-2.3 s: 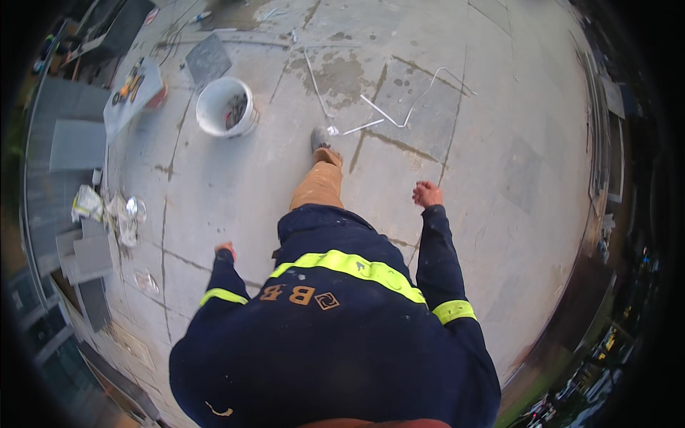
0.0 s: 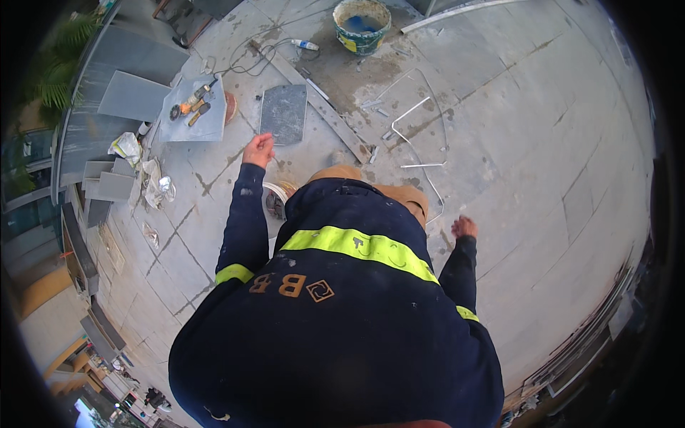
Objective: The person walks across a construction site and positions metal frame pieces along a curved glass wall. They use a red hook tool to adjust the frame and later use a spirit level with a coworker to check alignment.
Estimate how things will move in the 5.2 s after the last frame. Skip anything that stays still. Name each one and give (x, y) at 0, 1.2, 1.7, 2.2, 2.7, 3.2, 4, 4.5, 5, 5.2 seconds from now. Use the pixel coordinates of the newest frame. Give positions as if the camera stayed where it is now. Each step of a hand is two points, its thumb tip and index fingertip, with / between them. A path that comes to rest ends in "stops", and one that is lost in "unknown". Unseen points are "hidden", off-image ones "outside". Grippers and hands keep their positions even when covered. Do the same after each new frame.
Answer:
left hand: (271, 143)/(270, 138) (320, 99)/(316, 100) (433, 19)/(431, 21) (437, 16)/(435, 17) outside (498, 1)/(495, 1) outside outside outside outside
right hand: (460, 219)/(459, 220) (492, 147)/(490, 146) (491, 173)/(487, 175) (538, 96)/(538, 98) (539, 80)/(536, 80) (577, 63)/(576, 62) (577, 28)/(577, 29) (571, 15)/(570, 15) outside outside

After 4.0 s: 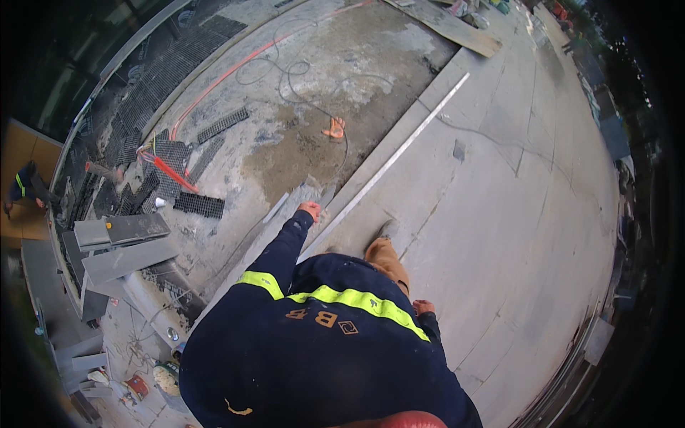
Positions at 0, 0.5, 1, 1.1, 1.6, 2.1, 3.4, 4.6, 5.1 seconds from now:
left hand: (319, 209)/(319, 209) (290, 209)/(288, 210) (331, 148)/(329, 148) (332, 137)/(329, 135) (334, 79)/(333, 81) (303, 66)/(305, 66) (228, 72)/(227, 75) (211, 79)/(214, 81) (174, 105)/(177, 107)
right hand: (414, 302)/(415, 301) (439, 209)/(437, 209) (444, 135)/(443, 135) (440, 138)/(439, 138) (425, 101)/(425, 102) (392, 54)/(394, 54) (269, 20)/(270, 21) (206, 39)/(206, 39) (206, 40)/(207, 40)

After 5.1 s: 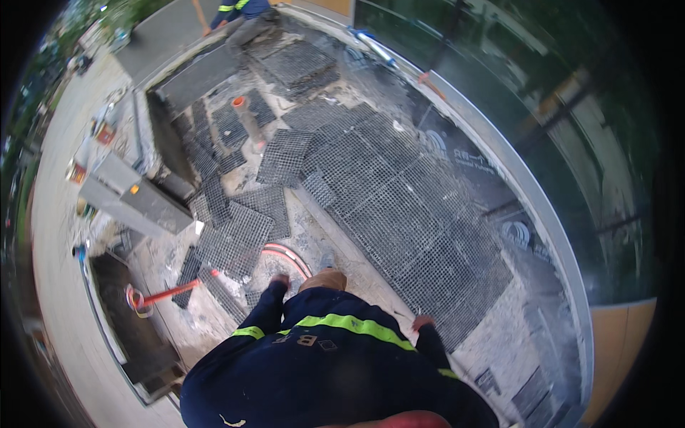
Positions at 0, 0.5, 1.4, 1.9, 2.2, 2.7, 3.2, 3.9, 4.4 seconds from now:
left hand: (287, 279)/(285, 281) (276, 244)/(273, 239) (368, 75)/(369, 75) (321, 155)/(317, 160) (340, 87)/(339, 90) (331, 113)/(328, 118) (368, 96)/(367, 99) (420, 92)/(415, 92) (420, 90)/(416, 89)
right hand: (411, 327)/(416, 325) (424, 269)/(425, 269) (467, 126)/(466, 128) (447, 175)/(448, 178) (451, 98)/(450, 100) (450, 124)/(451, 127) (445, 104)/(446, 104) stops

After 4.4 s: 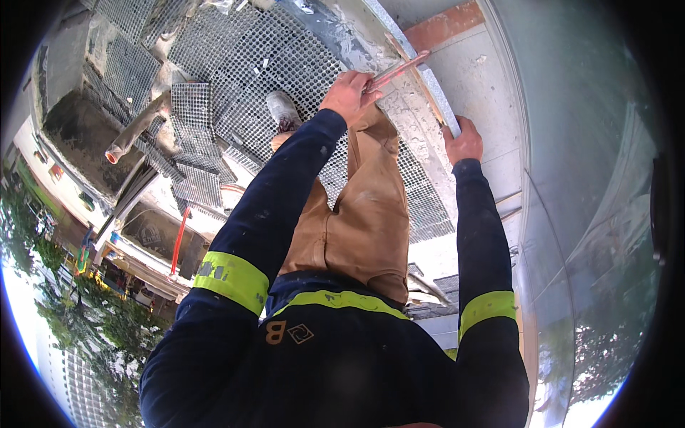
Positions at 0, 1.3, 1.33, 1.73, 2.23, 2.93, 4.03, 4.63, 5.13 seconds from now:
left hand: (378, 94)/(370, 78) (355, 86)/(356, 92) (356, 86)/(357, 92) (362, 82)/(361, 87) (361, 81)/(361, 86) (355, 75)/(362, 83) (355, 73)/(366, 79) (361, 98)/(356, 83) (369, 97)/(362, 79)
right hand: (449, 127)/(456, 119) (453, 130)/(464, 123) (454, 130)/(465, 123) (456, 126)/(468, 120) (459, 126)/(475, 119) (457, 127)/(469, 124) (432, 32)/(431, 39) (431, 34)/(430, 41) (436, 32)/(433, 39)

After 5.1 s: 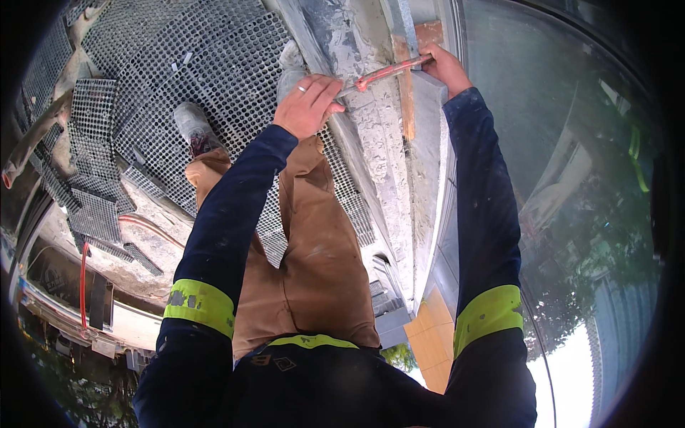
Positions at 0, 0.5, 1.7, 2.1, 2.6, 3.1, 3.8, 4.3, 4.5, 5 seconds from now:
red metal C-clamp: (393, 70) (394, 70) (396, 74) (396, 73) (402, 87) (400, 86) (395, 83) (398, 73) (400, 74) (258, 93)
left hand: (344, 105)/(342, 82) (337, 101)/(337, 84) (351, 107)/(351, 86) (352, 95)/(349, 85) (338, 85)/(355, 95) (353, 105)/(344, 82) (339, 84)/(330, 73) (376, 89)/(369, 79) (381, 94)/(374, 85) (254, 141)/(265, 134)
right hand: (426, 46)/(416, 52) (428, 47)/(424, 53) (432, 50)/(430, 58) (433, 47)/(431, 55) (436, 60)/(427, 61) (434, 64)/(424, 61) (433, 63)/(422, 62) (446, 53)/(424, 59) (452, 52)/(425, 54) (440, 117)/(444, 110)

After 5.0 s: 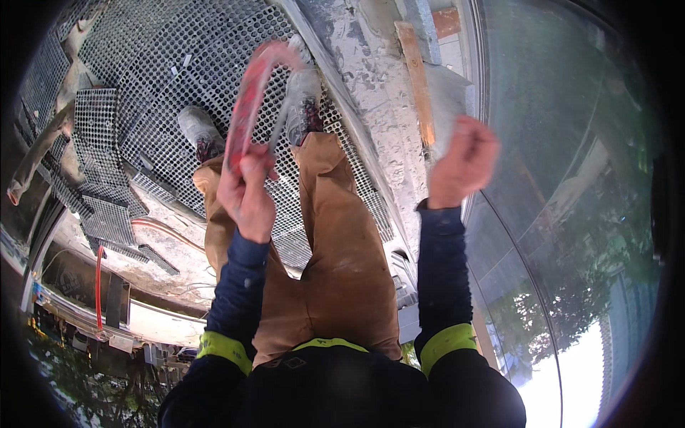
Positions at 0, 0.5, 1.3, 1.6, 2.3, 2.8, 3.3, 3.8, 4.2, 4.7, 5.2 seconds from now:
red metal C-clamp: (250, 102) (228, 172) (217, 173) (215, 172) (216, 168) (216, 178) (227, 176) (222, 176) (153, 183) (70, 215) (418, 377)
short wooden strip: (416, 83) (416, 83) (406, 69) (414, 67) (400, 79) outside outside stops
left hand: (249, 157)/(262, 148) (229, 194)/(240, 195) (220, 194)/(232, 194) (219, 193)/(231, 193) (218, 189)/(230, 190) (218, 193)/(228, 198) (226, 191)/(235, 198) (224, 190)/(232, 199) (156, 202)/(165, 206) (80, 227)/(77, 230) (383, 401)/(410, 390)
right hand: (465, 123)/(470, 114) (471, 31)/(442, 54) (400, 84)/(423, 68) (405, 95)/(431, 80) (407, 111)/(424, 96) (389, 49)/(403, 35) (388, 63)/(408, 34) (389, 71)/(411, 41) (376, 207)/(384, 204) (331, 270)/(331, 261) (446, 364)/(435, 346)

